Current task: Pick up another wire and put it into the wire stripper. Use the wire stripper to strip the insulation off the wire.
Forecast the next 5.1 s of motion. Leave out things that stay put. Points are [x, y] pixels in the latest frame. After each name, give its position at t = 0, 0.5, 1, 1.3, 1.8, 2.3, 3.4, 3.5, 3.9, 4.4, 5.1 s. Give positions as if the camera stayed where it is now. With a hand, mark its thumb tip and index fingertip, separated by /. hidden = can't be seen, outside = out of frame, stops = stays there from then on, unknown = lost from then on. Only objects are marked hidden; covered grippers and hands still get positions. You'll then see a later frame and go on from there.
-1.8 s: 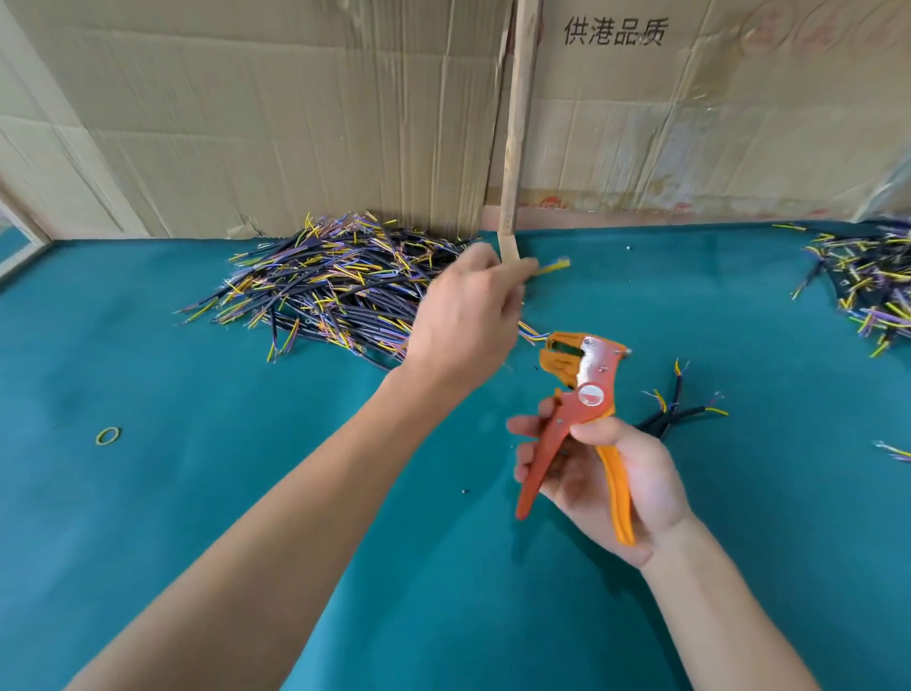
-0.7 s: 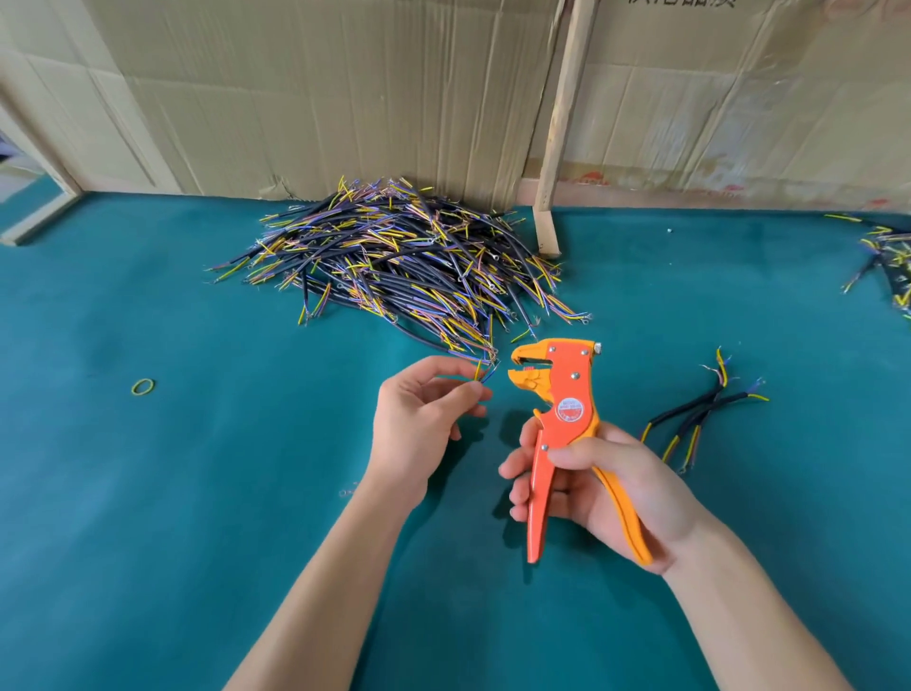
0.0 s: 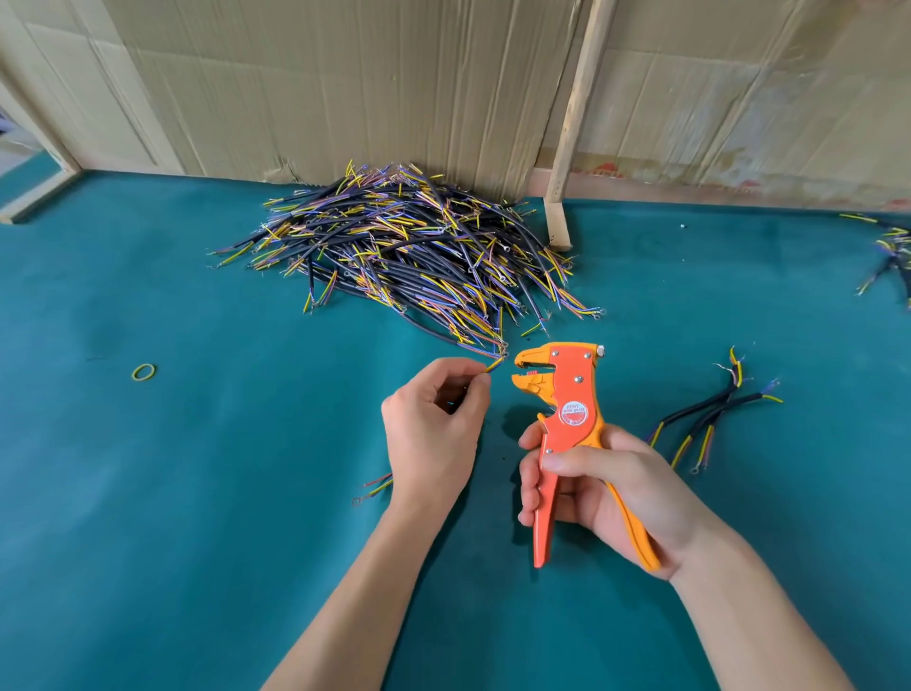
orange wire stripper: [572, 425] [569, 428] [570, 426] [568, 427] [588, 401] [598, 395] [569, 428] [565, 431] stops
left hand: [478, 381]/[487, 377] [474, 380]/[489, 376] [476, 375]/[478, 392] [476, 377]/[473, 403] [495, 393]/[505, 379] [505, 413]/[516, 417] [464, 384]/[476, 388] [465, 383]/[477, 386] [470, 382]/[480, 385] stops
right hand: [537, 465]/[515, 448] [535, 472]/[513, 455] [534, 465]/[512, 448] [537, 465]/[516, 449] [541, 433]/[523, 401] [553, 425]/[537, 394] [539, 450]/[509, 453] [533, 460]/[508, 461] [531, 463]/[515, 457] [519, 468]/[516, 472] [523, 461]/[530, 474]

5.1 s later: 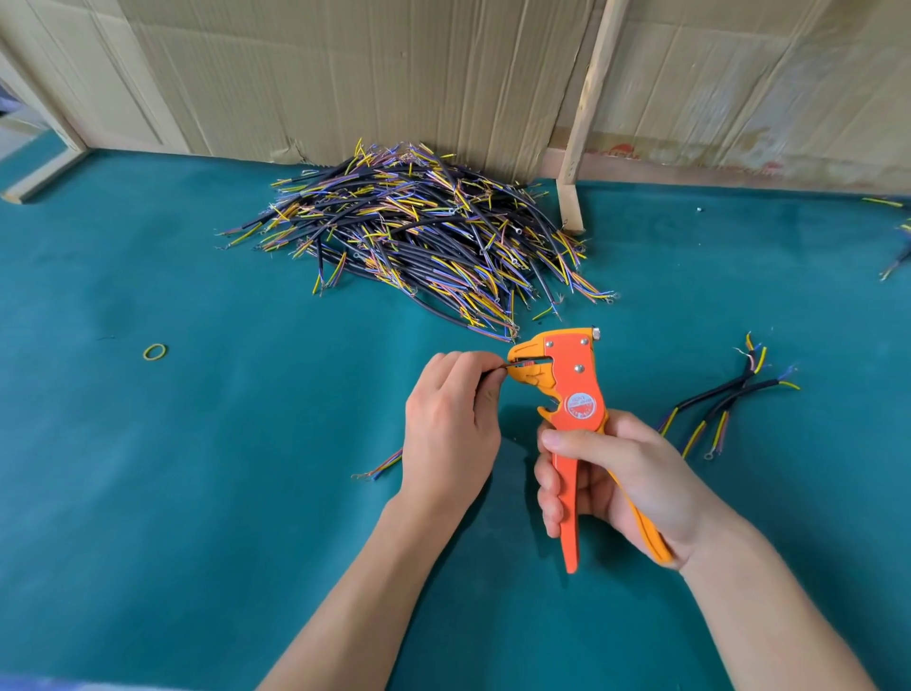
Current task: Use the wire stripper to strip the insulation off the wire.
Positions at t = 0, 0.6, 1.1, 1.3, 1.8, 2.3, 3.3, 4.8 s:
orange wire stripper: [579, 417] [581, 418] [613, 393] [645, 379] [643, 382] [643, 387] [570, 421] [574, 419]
short black cable with colored cores: [446, 415] [446, 416] [451, 414] [466, 422] [473, 422] [462, 420] [432, 411] [432, 410]
left hand: [486, 369]/[491, 370] [486, 373]/[491, 372] [495, 374]/[499, 372] [519, 385]/[522, 387] [524, 396]/[534, 395] [505, 379]/[510, 384] [490, 367]/[495, 378] [490, 371]/[499, 375]
right hand: [536, 444]/[543, 456] [537, 439]/[561, 461] [560, 415]/[554, 412] [602, 396]/[578, 378] [608, 400]/[585, 389] [604, 405]/[583, 396] [524, 450]/[518, 448] [527, 410]/[542, 448]

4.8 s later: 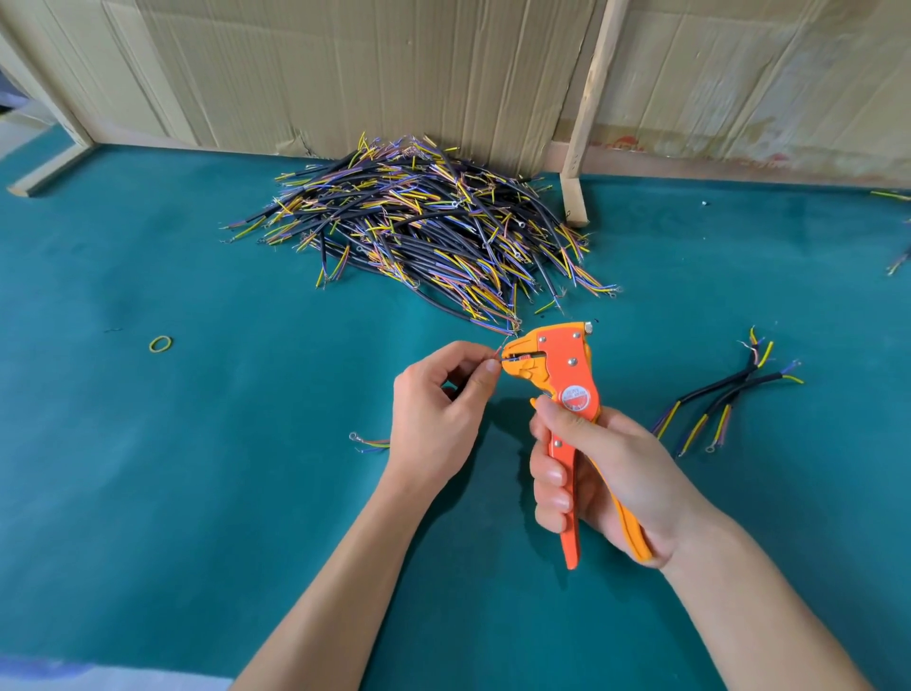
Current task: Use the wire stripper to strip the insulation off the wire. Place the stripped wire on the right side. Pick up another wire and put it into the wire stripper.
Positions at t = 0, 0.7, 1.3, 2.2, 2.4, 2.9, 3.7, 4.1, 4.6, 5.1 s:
orange wire stripper: [575, 410] [633, 379] [643, 378] [712, 364] [707, 368] [694, 365] [668, 372] [665, 370] [649, 375] [623, 385]
short black cable with colored cores: [434, 402] [453, 419] [454, 414] [749, 437] stops
short black cable with colored cores: hidden hidden hidden hidden [578, 260] [580, 308] [576, 417] [565, 420] [562, 434] [525, 370]
left hand: [491, 364]/[500, 367] [527, 404]/[526, 414] [528, 397]/[526, 408] [550, 283]/[563, 257] [580, 264]/[573, 260] [571, 381]/[577, 346] [568, 439]/[567, 441] [555, 360]/[550, 359] [562, 347]/[589, 351] [507, 301]/[520, 300]
right hand: [528, 401]/[543, 439] [591, 389]/[576, 378] [603, 387]/[584, 382] [674, 374]/[652, 355] [666, 373]/[647, 359] [651, 382]/[632, 358] [648, 384]/[570, 358] [647, 386]/[565, 357] [631, 388]/[553, 369] [614, 402]/[534, 389]

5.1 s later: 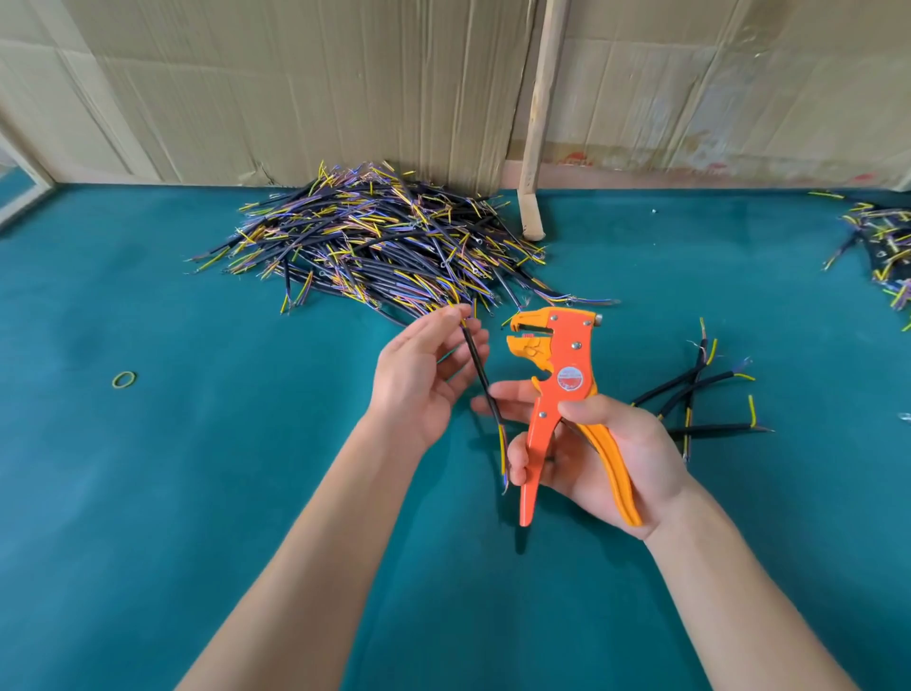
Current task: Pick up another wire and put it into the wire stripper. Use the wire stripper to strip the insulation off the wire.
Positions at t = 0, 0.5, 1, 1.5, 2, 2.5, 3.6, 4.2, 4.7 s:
orange wire stripper: [567, 390] [586, 382] [587, 382] [565, 384] [581, 384] [569, 384] [565, 387] stops
short black cable with colored cores: [483, 382] [449, 381] [463, 405] [438, 403] [423, 395] [421, 395] [434, 391] stops
left hand: [460, 317]/[473, 315] [389, 341]/[368, 313] [493, 401]/[515, 390] [463, 384]/[471, 395] [464, 362]/[473, 360] [464, 371]/[472, 368] [474, 369]/[467, 363] [487, 383]/[497, 376] [481, 383]/[502, 375]
right hand: [554, 408]/[488, 400] [579, 398]/[506, 389] [578, 391]/[503, 384] [550, 395]/[488, 385] [559, 401]/[511, 387] [547, 402]/[502, 389] [538, 410]/[497, 391] [538, 420]/[500, 402] [535, 420]/[497, 401]

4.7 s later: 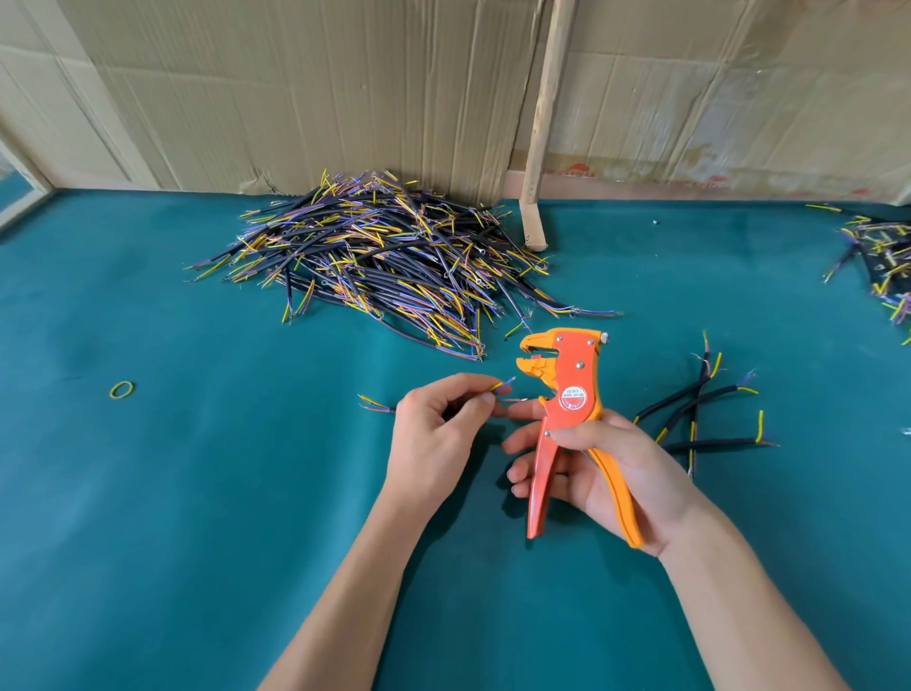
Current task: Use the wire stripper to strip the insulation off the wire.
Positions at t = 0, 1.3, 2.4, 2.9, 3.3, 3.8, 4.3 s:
orange wire stripper: [571, 409] [580, 399] [553, 426] [555, 426] [555, 426] [553, 426] [568, 414]
left hand: [486, 396]/[509, 388] [480, 392]/[493, 390] [456, 383]/[471, 376] [454, 384]/[469, 377] [455, 383]/[471, 377] [455, 386]/[470, 379] [474, 387]/[488, 380]
right hand: [543, 436]/[503, 415] [549, 425]/[515, 392] [512, 452]/[501, 453] [512, 452]/[504, 453] [513, 449]/[504, 452] [512, 452]/[504, 454] [517, 433]/[520, 440]

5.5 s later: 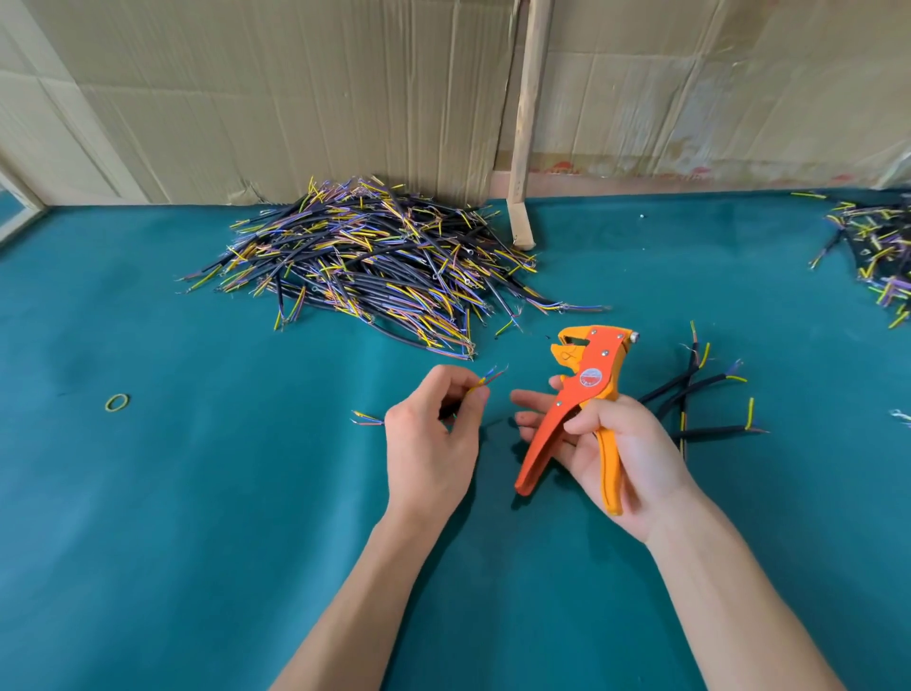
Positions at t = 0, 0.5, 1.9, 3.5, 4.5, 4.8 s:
orange wire stripper: [585, 389] [537, 417] [534, 419] [562, 393] [629, 385] [653, 382]
short black cable with colored cores: [436, 413] [409, 411] [409, 411] [412, 413] hidden hidden
left hand: [476, 390]/[477, 394] [448, 376]/[458, 389] [448, 380]/[456, 389] [458, 382]/[464, 394] unknown
right hand: [564, 427]/[545, 383] [508, 436]/[480, 414] [502, 449]/[495, 449] [518, 417]/[513, 416] unknown

